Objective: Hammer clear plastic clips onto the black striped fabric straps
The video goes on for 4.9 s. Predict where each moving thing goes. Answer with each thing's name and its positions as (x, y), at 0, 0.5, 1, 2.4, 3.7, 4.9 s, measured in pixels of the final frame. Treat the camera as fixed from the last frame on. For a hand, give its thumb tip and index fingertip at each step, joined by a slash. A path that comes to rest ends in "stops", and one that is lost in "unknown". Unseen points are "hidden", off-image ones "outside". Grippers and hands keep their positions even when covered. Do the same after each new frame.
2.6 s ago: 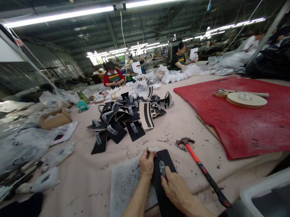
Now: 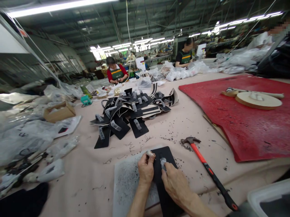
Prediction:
claw hammer with red and black handle: (206, 166) (206, 166) (206, 166) (186, 155) (203, 161) (203, 161)
small white-wrapped metal punch: (150, 154) (155, 150) (158, 151) (161, 152) (141, 148) (159, 150)
black and beige striped panel with wrapped handle: (167, 178) (168, 180) (169, 180) (169, 179) (171, 177) (173, 180)
left hand: (153, 154)/(154, 154) (158, 151)/(159, 150) (160, 153)/(161, 151) (161, 155)/(163, 157) (142, 147)/(142, 147) (161, 152)/(162, 150)
right hand: (164, 170)/(163, 167) (164, 171)/(164, 171) (165, 170)/(164, 166) (188, 160)/(192, 165) (172, 163)/(172, 156) (169, 168)/(167, 165)

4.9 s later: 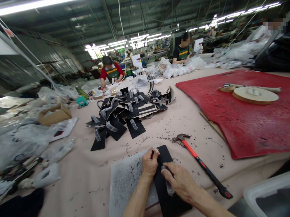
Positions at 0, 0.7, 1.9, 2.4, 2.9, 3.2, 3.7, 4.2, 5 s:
claw hammer with red and black handle: (200, 161) (192, 147) (198, 164) stops
small white-wrapped metal punch: (155, 150) (158, 150) (158, 151) (136, 151) (139, 154) (141, 155) (139, 155) (134, 156) (136, 156)
black and beige striped panel with wrapped handle: (169, 181) (170, 183) (169, 181) (170, 168) hidden hidden hidden hidden hidden
black and beige striped panel with wrapped handle: (135, 126) (135, 126) (135, 126) (135, 126) (135, 126) (132, 127) (148, 133) (175, 212) (165, 176)
left hand: (157, 152)/(159, 150) (158, 153)/(162, 153) (158, 154)/(161, 154) (141, 152)/(141, 153) unknown
right hand: (165, 169)/(163, 166) (189, 152)/(192, 159) (166, 169)/(165, 160) (173, 152)/(170, 153) (119, 163)/(119, 158) (130, 126)/(133, 120) (142, 125)/(142, 124) (174, 196)/(174, 205) (163, 159)/(161, 156)

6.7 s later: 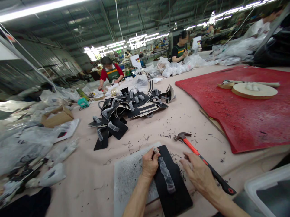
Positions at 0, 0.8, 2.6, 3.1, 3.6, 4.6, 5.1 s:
claw hammer with red and black handle: (201, 158) (181, 155) hidden hidden hidden (195, 159) (195, 159)
small white-wrapped metal punch: (156, 151) (157, 152) (143, 153) (144, 153) (143, 153) (151, 146) (155, 147)
left hand: (158, 153)/(160, 150) (158, 154)/(161, 154) (146, 154)/(147, 154) (147, 154)/(146, 151) (147, 154)/(147, 152) (154, 148)/(153, 146) (158, 149)/(158, 147)
right hand: (183, 160)/(182, 155) (183, 157)/(188, 161) unknown

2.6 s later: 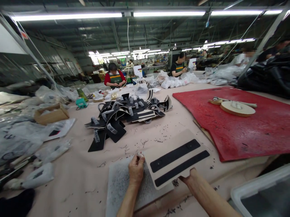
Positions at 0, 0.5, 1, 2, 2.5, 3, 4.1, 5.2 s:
claw hammer with red and black handle: hidden hidden hidden (189, 164) (189, 164) (189, 164) (181, 144) (199, 167)
small white-wrapped metal punch: (140, 156) (141, 156) (141, 156) (148, 149) (152, 151) (154, 153) (156, 153) (151, 149)
left hand: (143, 157)/(144, 157) (144, 157)/(143, 155) (144, 157)/(144, 156) (151, 151)/(151, 149) (155, 153)/(155, 151) (156, 154)/(157, 153) (157, 156)/(159, 158) (154, 151)/(154, 152)

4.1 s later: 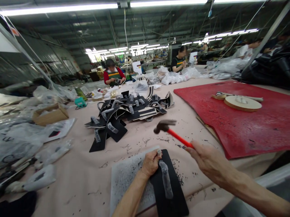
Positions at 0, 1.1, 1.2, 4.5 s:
claw hammer with red and black handle: (187, 143) (204, 166) (204, 166) hidden
small white-wrapped metal punch: (159, 153) (153, 149) (150, 148) (92, 98)
left hand: (160, 156)/(162, 157) (157, 150)/(157, 151) (152, 148)/(152, 150) (94, 98)/(96, 101)
right hand: (188, 150)/(193, 155) (163, 176)/(160, 169) (167, 170)/(164, 166) unknown

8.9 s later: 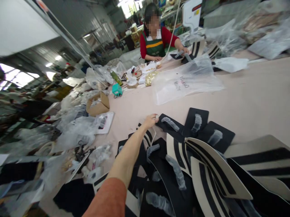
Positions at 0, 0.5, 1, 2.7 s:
small white-wrapped metal punch: (156, 117) (153, 134) (125, 154) outside
pile of black and beige striped panels: (190, 169) (167, 174) (184, 215) outside
left hand: (158, 120)/(160, 122) (152, 138)/(152, 140) (128, 157)/(128, 157) outside

